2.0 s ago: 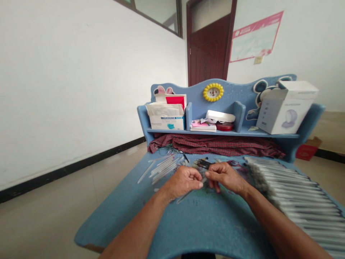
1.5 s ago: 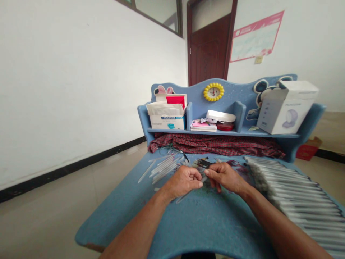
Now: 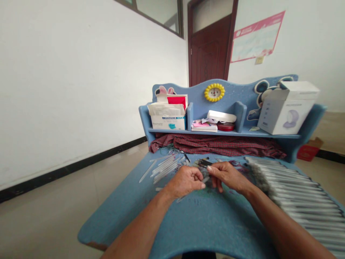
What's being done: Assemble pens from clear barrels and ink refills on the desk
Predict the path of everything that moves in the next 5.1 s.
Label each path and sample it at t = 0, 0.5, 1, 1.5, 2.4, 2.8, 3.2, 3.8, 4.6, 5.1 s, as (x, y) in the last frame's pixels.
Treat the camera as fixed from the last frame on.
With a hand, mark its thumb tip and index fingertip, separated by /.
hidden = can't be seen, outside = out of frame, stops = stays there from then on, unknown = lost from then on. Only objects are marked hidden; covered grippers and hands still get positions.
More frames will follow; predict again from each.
clear pen barrel: (194, 189) (197, 184) (200, 186) (198, 189) (198, 181) (207, 171) (207, 172) (208, 165) (209, 172) (206, 175)
clear pen cap: hidden hidden hidden hidden hidden (170, 185) (169, 187) (192, 178) (204, 187) (205, 189)
left hand: (207, 187)/(203, 184) (204, 187)/(202, 184) (205, 187)/(204, 189) (205, 188)/(202, 188) (205, 174)/(201, 179) (181, 161)/(180, 165) (170, 187)/(170, 185) (192, 182)/(193, 181) (207, 189)/(205, 184) (206, 193)/(207, 191)
right hand: (207, 171)/(213, 183) (205, 172)/(213, 183) (208, 168)/(216, 179) (206, 168)/(215, 180) (206, 166)/(210, 171) (214, 160)/(217, 165) (213, 162)/(216, 167) (216, 157)/(217, 162) (210, 165)/(215, 166) (205, 174)/(207, 176)

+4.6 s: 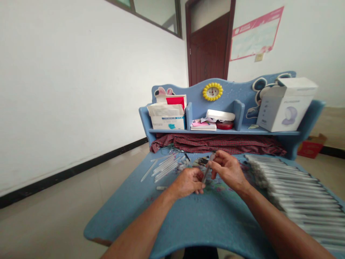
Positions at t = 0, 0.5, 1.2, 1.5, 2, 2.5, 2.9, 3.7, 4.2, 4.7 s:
clear pen barrel: (208, 170) (205, 173) (204, 173) (203, 174) (205, 166) (211, 164) (222, 176) (285, 173) hidden hidden
clear pen cap: (203, 184) (204, 186) (205, 182) (205, 181) (205, 178) (209, 178) (213, 185) hidden hidden hidden
left hand: (206, 186)/(205, 182) (205, 190)/(206, 189) (205, 190)/(206, 189) (204, 190)/(206, 190) (207, 184)/(205, 182) (207, 179)/(203, 179) (209, 184)/(207, 186) (210, 189)/(209, 190) (200, 174)/(199, 175) (171, 168)/(170, 171)
right hand: (208, 163)/(213, 164) (203, 172)/(205, 174) (205, 172)/(207, 177) (204, 174)/(205, 177) (204, 165)/(203, 165) (209, 167)/(208, 163) (223, 182)/(220, 180) (296, 174)/(289, 174) (284, 177)/(280, 174) (216, 182)/(217, 183)

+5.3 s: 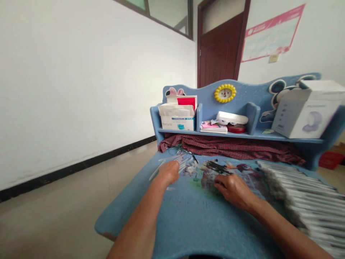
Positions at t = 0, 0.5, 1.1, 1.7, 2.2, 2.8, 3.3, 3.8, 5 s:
clear pen barrel: hidden hidden hidden hidden hidden hidden hidden (198, 173) (206, 172)
black ink refill: (195, 158) (195, 158) (195, 161) (217, 164) (231, 170) hidden hidden (230, 170) hidden
left hand: (175, 175)/(177, 174) (175, 175)/(178, 174) (180, 169)/(182, 171) unknown
right hand: (217, 185)/(216, 188) (216, 181)/(216, 185) (199, 167)/(202, 174) (226, 170)/(227, 176) (240, 175)/(244, 184) (245, 178)/(247, 186) (247, 181)/(249, 189) (241, 176)/(242, 184) (221, 172)/(218, 172)

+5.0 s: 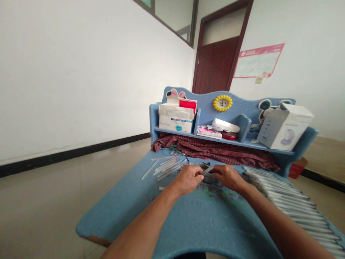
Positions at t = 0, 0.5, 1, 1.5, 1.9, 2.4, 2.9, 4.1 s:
clear pen barrel: (203, 173) (200, 177) (203, 178) (207, 182) (207, 183) (209, 190) stops
black ink refill: hidden (216, 173) (219, 174) (222, 178) (221, 180) hidden hidden hidden
left hand: (202, 178)/(204, 180) (204, 179)/(206, 181) (207, 182)/(208, 184) (210, 185)/(210, 188) (209, 187)/(211, 190) (209, 194)/(208, 198) stops
right hand: (215, 174)/(212, 175) (219, 179)/(217, 177) (224, 179)/(225, 178) (225, 181)/(225, 180) (224, 182)/(224, 181) (223, 189)/(223, 191) (223, 189)/(222, 189) (222, 185)/(226, 194)

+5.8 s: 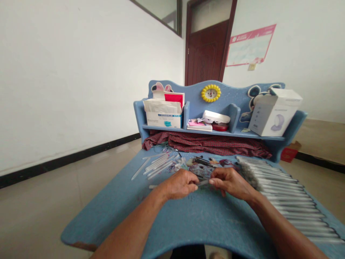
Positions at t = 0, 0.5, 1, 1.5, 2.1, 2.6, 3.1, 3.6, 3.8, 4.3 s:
clear pen barrel: (197, 185) (197, 185) (197, 184) (203, 182) (208, 173) (207, 176) (208, 175) (209, 171) (209, 169) (208, 166)
clear pen cap: hidden hidden hidden hidden hidden hidden (180, 173) (187, 169) (189, 169) (190, 167)
right hand: (210, 181)/(215, 187) (209, 183)/(215, 190) (209, 182)/(215, 189) (206, 186)/(205, 184) (215, 169)/(217, 174) (213, 171)/(214, 175) (213, 170)/(215, 175) (218, 167)/(219, 171) (220, 167)/(219, 167) (219, 167)/(216, 166)

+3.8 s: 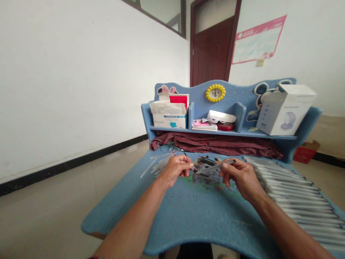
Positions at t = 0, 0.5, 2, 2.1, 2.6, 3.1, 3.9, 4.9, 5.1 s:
clear pen barrel: (213, 168) (213, 165) (215, 177) (214, 178) (209, 178) (208, 178) (212, 172) (253, 168) (295, 178)
clear pen cap: (194, 168) (194, 166) (209, 188) (209, 188) hidden hidden (207, 183) hidden hidden
left hand: (194, 165)/(191, 165) (195, 164)/(192, 164) (210, 197)/(206, 195) (209, 196)/(206, 195) (208, 196)/(209, 195) (208, 195)/(210, 195) (208, 189)/(204, 189) (210, 179)/(204, 185) (213, 182)/(205, 187)
right hand: (224, 166)/(223, 167) (223, 167)/(221, 165) (214, 177)/(216, 181) (214, 177)/(216, 183) (209, 174)/(214, 179) (209, 175)/(213, 180) (215, 167)/(215, 171) (255, 172)/(245, 168) (299, 181)/(290, 180)

